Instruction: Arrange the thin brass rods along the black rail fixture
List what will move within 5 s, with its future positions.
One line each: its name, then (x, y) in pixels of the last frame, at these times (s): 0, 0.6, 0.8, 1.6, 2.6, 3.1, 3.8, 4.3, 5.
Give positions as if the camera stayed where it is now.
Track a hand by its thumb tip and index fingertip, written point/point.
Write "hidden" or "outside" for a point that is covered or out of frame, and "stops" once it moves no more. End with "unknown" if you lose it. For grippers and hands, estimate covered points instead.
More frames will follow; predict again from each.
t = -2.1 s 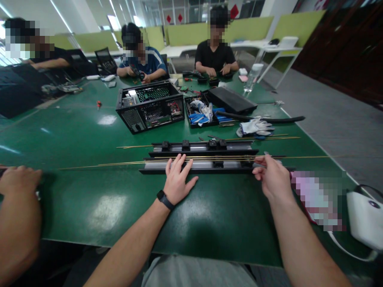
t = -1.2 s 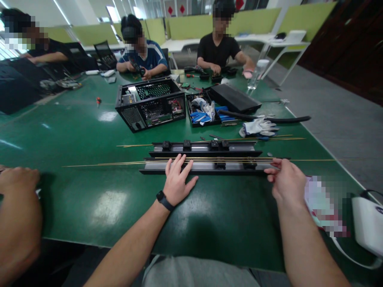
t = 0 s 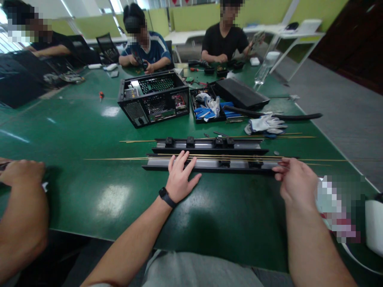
bunch of thin brass rods: (214, 157) (215, 157) (215, 157) (216, 156) (213, 155) (212, 154) (209, 154) (209, 155) (206, 155)
right hand: (282, 154)/(282, 160) (275, 152)/(275, 160) (281, 155)/(281, 160) (275, 154)/(275, 160) (275, 153)/(274, 158) (273, 150)/(271, 158) stops

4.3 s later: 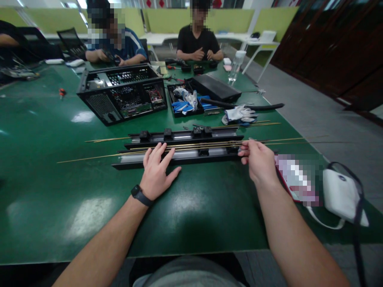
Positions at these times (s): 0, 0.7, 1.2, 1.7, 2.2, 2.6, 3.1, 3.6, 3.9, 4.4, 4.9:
bunch of thin brass rods: (189, 147) (186, 147) (185, 147) (186, 146) (193, 146) (195, 146) (198, 146) (198, 146) (198, 146) (197, 146) (194, 146)
left hand: (176, 165)/(175, 149) (176, 165)/(175, 149) (176, 165)/(175, 149) (176, 166)/(175, 149) (177, 167)/(176, 149) (178, 168)/(178, 151) (181, 170)/(182, 155) (183, 173)/(186, 157) (185, 176)/(188, 159) (185, 176)/(187, 157) (181, 172)/(184, 154)
right hand: (245, 135)/(246, 143) (245, 135)/(246, 143) (248, 134)/(249, 143) (253, 136)/(252, 142) (247, 138)/(247, 143) (247, 138)/(247, 143) (256, 141)/(256, 142) (258, 143)/(260, 141) (258, 142)/(261, 141) (253, 142)/(252, 143) (244, 137)/(245, 143)

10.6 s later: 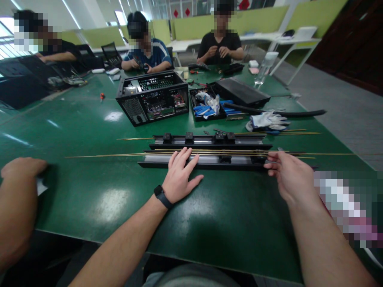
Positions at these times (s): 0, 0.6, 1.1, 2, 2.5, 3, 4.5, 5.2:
bunch of thin brass rods: (211, 152) (211, 152) (211, 153) (216, 149) (218, 143) (218, 144) (218, 154) (216, 154)
long black rail fixture: (217, 162) (217, 162) (217, 162) (221, 156) (222, 150) (222, 150) (226, 159) (224, 162)
left hand: (197, 174)/(200, 156) (196, 171)/(197, 154) (195, 171)/(197, 154) (185, 162)/(198, 149) (186, 156)/(198, 144) (188, 154)/(198, 145) (198, 166)/(201, 155) (198, 167)/(202, 155)
right hand: (273, 147)/(271, 155) (272, 148)/(270, 154) (273, 148)/(270, 154) (270, 142)/(267, 150) (264, 137)/(263, 143) (263, 140)/(260, 145) (273, 150)/(270, 156) (274, 147)/(271, 155)

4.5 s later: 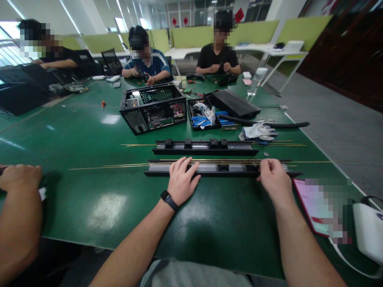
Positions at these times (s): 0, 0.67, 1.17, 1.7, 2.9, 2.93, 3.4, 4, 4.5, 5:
right hand: (261, 159)/(260, 164) (263, 158)/(261, 164) (275, 158)/(279, 161) (268, 158)/(271, 163) unknown

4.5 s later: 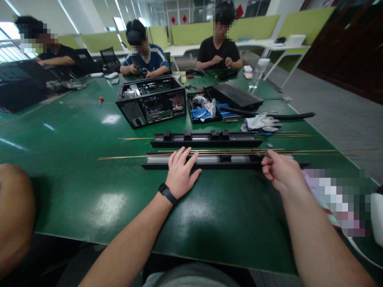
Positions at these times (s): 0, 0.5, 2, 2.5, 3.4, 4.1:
right hand: (265, 150)/(269, 155) (260, 147)/(266, 155) (269, 147)/(270, 154) (271, 148)/(273, 154) (270, 153)/(270, 155) (276, 154)/(277, 154)

